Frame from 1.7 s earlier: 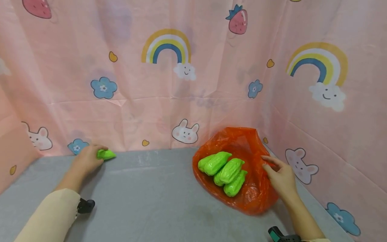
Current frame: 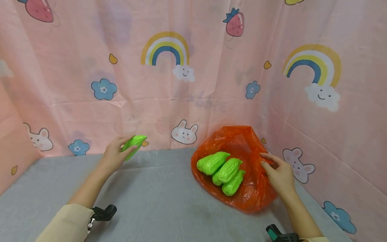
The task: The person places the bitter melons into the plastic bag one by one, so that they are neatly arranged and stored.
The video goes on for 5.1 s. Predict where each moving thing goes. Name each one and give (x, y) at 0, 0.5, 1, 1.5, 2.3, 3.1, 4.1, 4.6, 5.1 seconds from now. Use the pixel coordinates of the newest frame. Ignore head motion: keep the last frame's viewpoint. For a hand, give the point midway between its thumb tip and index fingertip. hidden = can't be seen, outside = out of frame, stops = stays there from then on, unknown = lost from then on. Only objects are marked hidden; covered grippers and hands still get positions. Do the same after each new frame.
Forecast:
green bitter melon: (133, 146) (162, 147) (189, 149) (205, 150) (215, 146) (226, 154) (228, 158) (230, 162) (232, 169)
left hand: (142, 140) (170, 136) (195, 135) (212, 135) (224, 140) (236, 148) (238, 152) (240, 155) (239, 156)

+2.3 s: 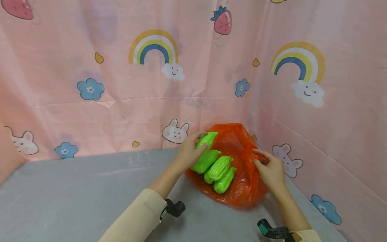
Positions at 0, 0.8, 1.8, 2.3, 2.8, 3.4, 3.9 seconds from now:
green bitter melon: (205, 144) (216, 152) (219, 156) (221, 159) (222, 166) stops
left hand: (214, 138) (226, 146) (228, 149) (230, 153) (230, 154) (219, 148) (203, 143)

